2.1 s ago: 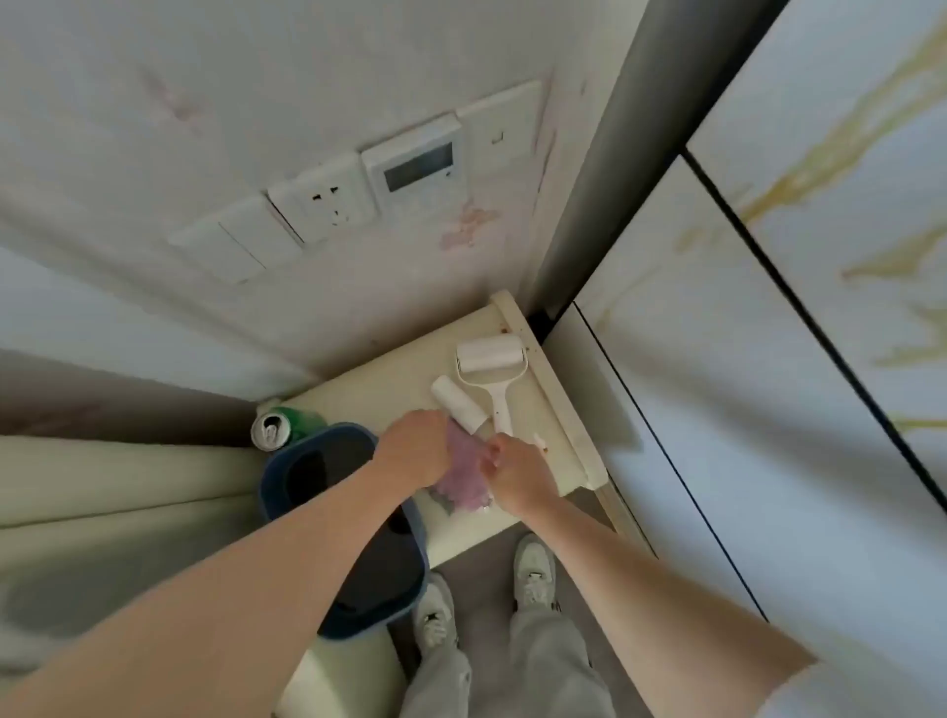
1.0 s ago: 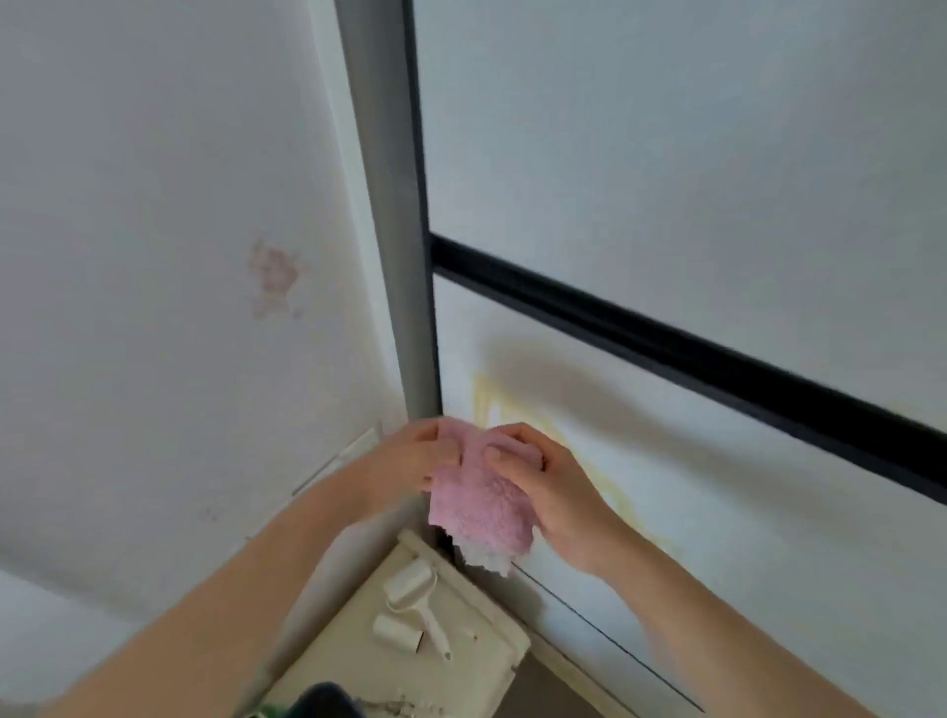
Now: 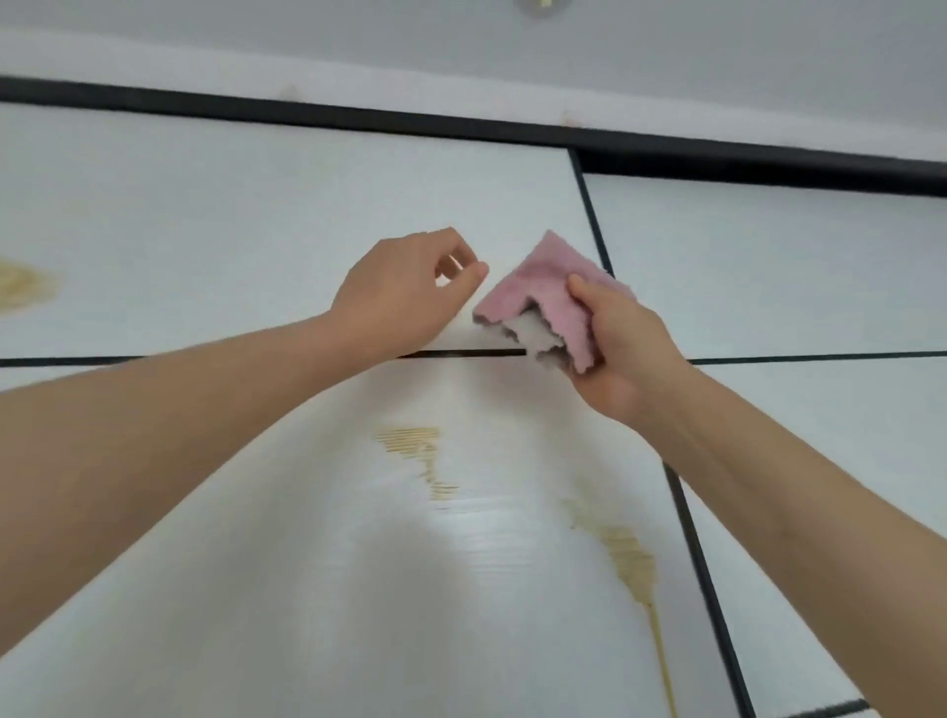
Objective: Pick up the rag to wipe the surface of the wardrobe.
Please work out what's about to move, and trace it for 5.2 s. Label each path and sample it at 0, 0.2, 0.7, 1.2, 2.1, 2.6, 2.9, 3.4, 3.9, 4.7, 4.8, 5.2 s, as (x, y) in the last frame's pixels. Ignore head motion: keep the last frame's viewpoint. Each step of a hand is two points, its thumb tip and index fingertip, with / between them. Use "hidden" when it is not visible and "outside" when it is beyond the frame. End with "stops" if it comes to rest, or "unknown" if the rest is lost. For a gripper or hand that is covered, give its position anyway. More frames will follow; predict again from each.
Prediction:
pink and grey rag: (547, 296) (672, 237) (486, 288) (494, 235) (410, 215) (357, 320) (514, 212) (489, 221) (443, 175) (209, 166) (227, 172) (137, 240)
left hand: (483, 265)/(478, 269) (449, 261)/(457, 249) (428, 253)/(436, 217) (384, 246)/(398, 219) (359, 231)/(369, 214) (331, 218)/(352, 216) (250, 224)/(278, 211) (235, 236)/(251, 203) (228, 209)/(238, 209) (130, 167)/(148, 173) (86, 155)/(113, 152) (33, 174)/(68, 176)
right hand: (576, 302)/(546, 294) (686, 237)/(665, 246) (488, 320)/(463, 280) (489, 252)/(474, 230) (407, 227)/(393, 219) (367, 349)/(338, 318) (498, 213)/(498, 215) (476, 217)/(477, 221) (429, 185)/(434, 185) (171, 187)/(174, 191) (216, 178)/(230, 198) (145, 272)/(131, 247)

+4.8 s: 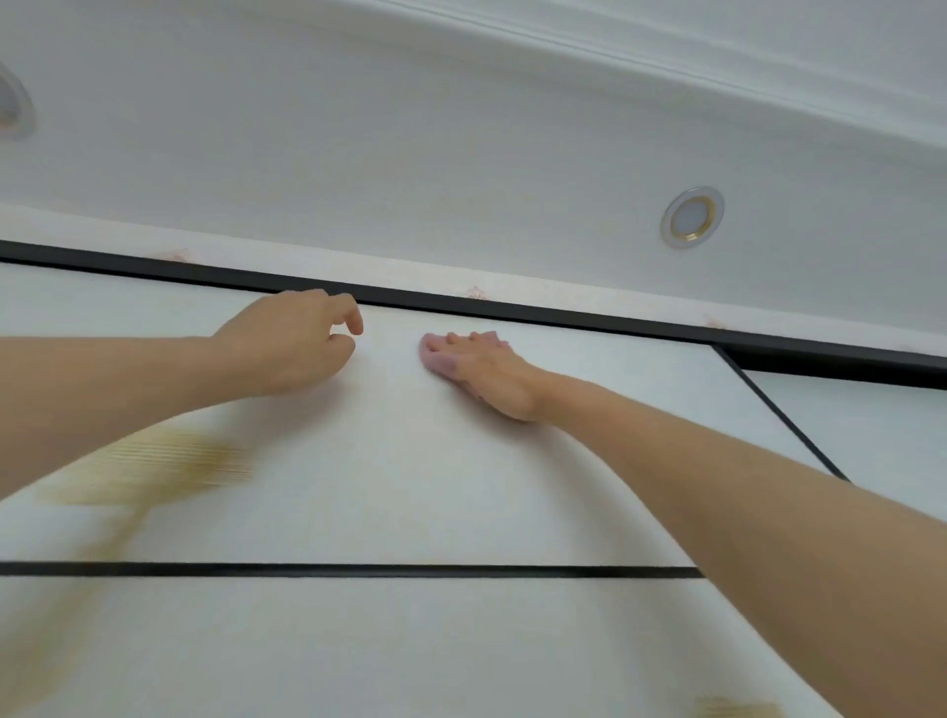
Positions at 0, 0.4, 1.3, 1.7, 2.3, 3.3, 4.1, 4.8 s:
pink and grey rag: (451, 354) (375, 417) (495, 361) (440, 339) (429, 320) (364, 377) (105, 367) (274, 323)
left hand: (339, 333)/(355, 331) (273, 348)/(292, 352) (258, 351)/(289, 349) (243, 346)/(285, 342) (101, 310)/(148, 304) (103, 328)/(139, 330) (85, 320)/(128, 310) outside
right hand: (444, 359)/(442, 378) (380, 453)/(361, 425) (482, 358)/(478, 367) (426, 342)/(421, 353) (413, 322)/(414, 333) (335, 378)/(350, 376) (94, 375)/(93, 390) (256, 330)/(275, 332)

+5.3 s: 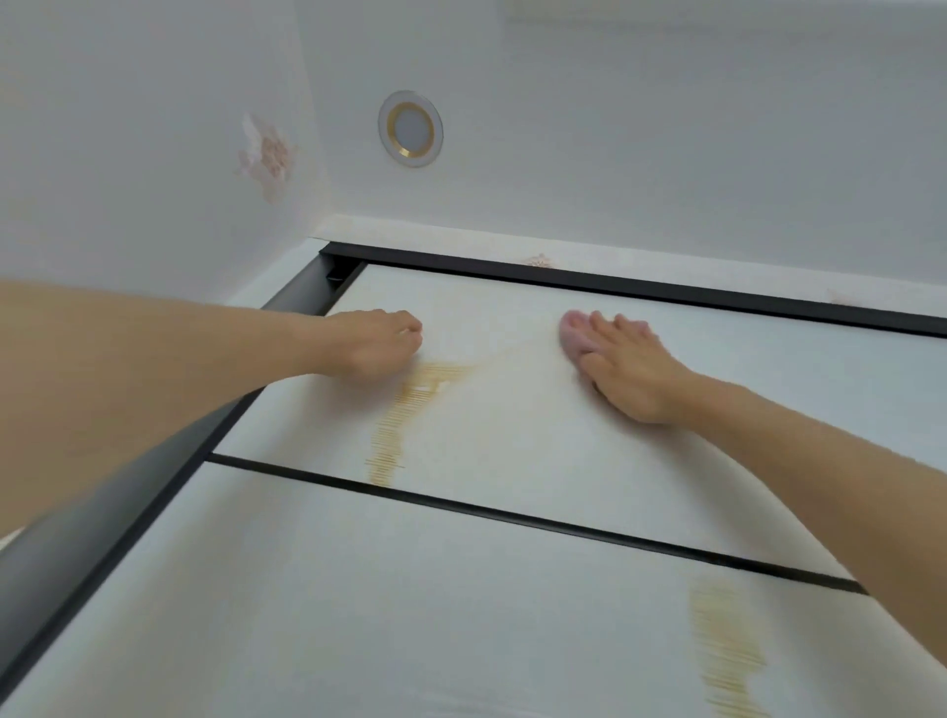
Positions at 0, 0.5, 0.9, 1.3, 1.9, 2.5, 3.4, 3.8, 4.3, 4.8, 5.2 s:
pink and grey rag: (592, 339) (534, 365) (349, 433) (358, 363) (365, 307) (340, 285) (358, 385) (407, 427) (298, 384) (331, 310) (22, 615)
white sliding wardrobe door with black trim: (547, 533) (547, 533) (547, 533) (547, 533) (392, 524) (301, 507) (352, 539) stops
left hand: (408, 328)/(411, 331) (408, 331)/(403, 332) (385, 298)/(388, 312) (372, 289)/(383, 310) (325, 310)/(332, 329) (233, 329)/(268, 342) (261, 346)/(280, 338) (238, 365)/(279, 332) (207, 368)/(271, 334) (186, 344)/(257, 313) (182, 377)/(255, 352)
right hand: (589, 349)/(573, 333) (550, 379)/(518, 346) (350, 458)/(322, 425) (334, 387)/(329, 357) (340, 318)/(341, 307) (315, 294)/(325, 289) (365, 404)/(341, 364) (424, 461)/(382, 402) (298, 401)/(297, 372) (308, 320)/(322, 321) outside/(23, 606)

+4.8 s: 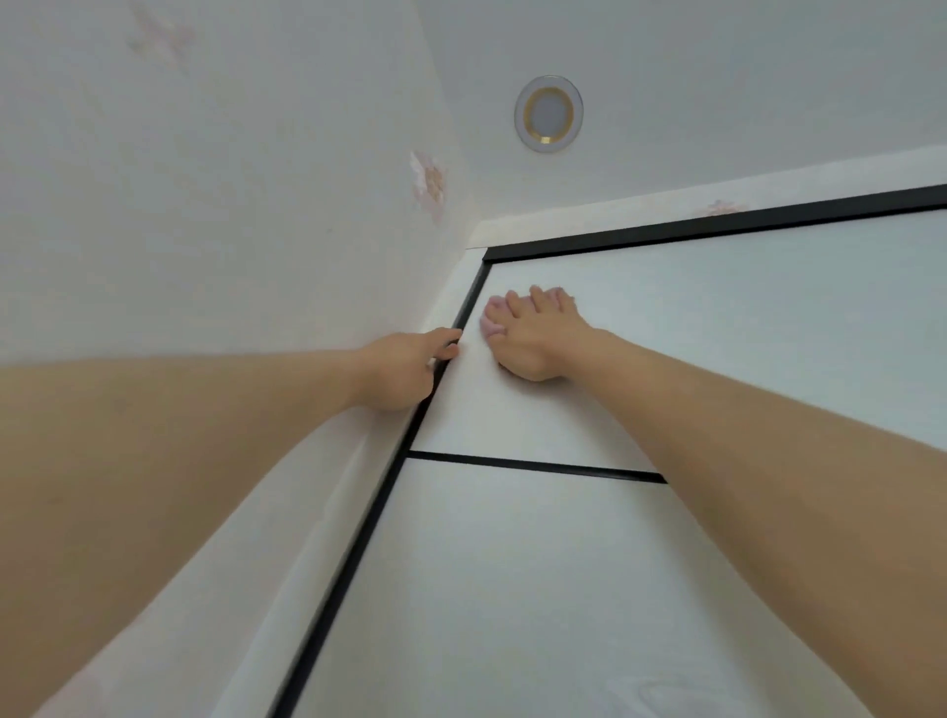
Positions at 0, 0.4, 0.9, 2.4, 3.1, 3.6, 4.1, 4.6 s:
pink and grey rag: (518, 312) (388, 600) (386, 634) (829, 474) outside outside outside outside
left hand: (413, 367)/(456, 329) (425, 395)/(470, 364) (338, 517)/(406, 461) (528, 545)/(519, 481) (665, 582)/(639, 496) (710, 573)/(644, 511) (859, 618)/(818, 535) (869, 590)/(821, 540)
right hand: (503, 326)/(508, 325) (386, 677)/(378, 593) outside/(358, 609) (814, 520)/(776, 431) outside outside outside outside

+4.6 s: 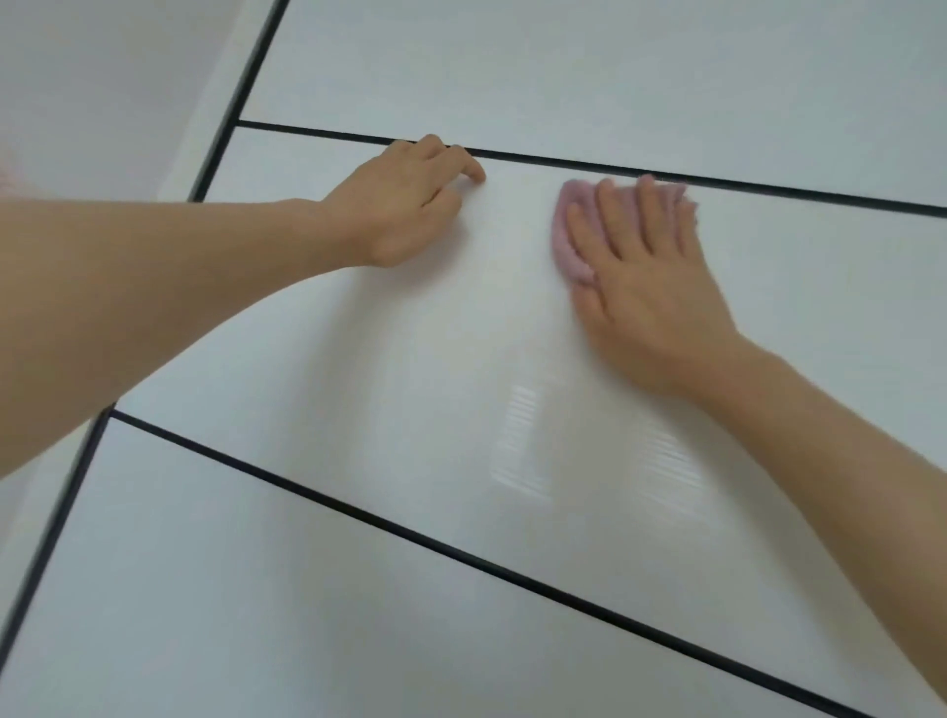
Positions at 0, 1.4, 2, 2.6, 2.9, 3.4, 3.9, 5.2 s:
pink and grey rag: (610, 229) (644, 401) (847, 320) outside (751, 595) (810, 588) outside outside
left hand: (448, 190)/(476, 180) (676, 255)/(717, 201) (747, 232)/(772, 183) (747, 233)/(766, 190) (731, 251)/(752, 201) outside outside/(942, 260) outside
right hand: (584, 268)/(584, 200) (670, 450)/(618, 379) (848, 364)/(822, 279) outside (788, 642)/(713, 572) (824, 623)/(752, 545) outside outside

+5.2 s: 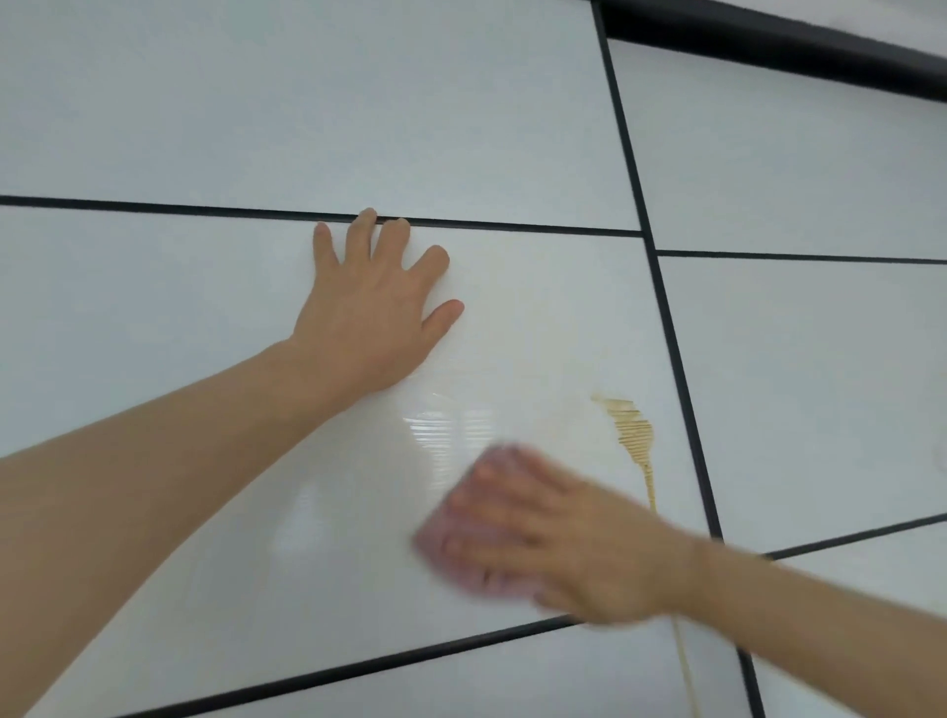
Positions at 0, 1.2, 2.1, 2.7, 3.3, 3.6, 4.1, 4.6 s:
pink and grey rag: (481, 526) (681, 357) (594, 524) (658, 661) outside outside (683, 712) (643, 653)
left hand: (450, 296)/(424, 266) (478, 304)/(440, 261) (538, 319)/(528, 253) (545, 558)/(557, 483) (592, 649)/(609, 581) (598, 649)/(616, 585) (589, 629)/(606, 575) (559, 653)/(586, 590)
right hand: (510, 562)/(450, 518) (680, 385)/(673, 320) (614, 571)/(572, 508) (659, 707)/(628, 617) outside outside outside/(674, 678) (613, 701)/(643, 619)

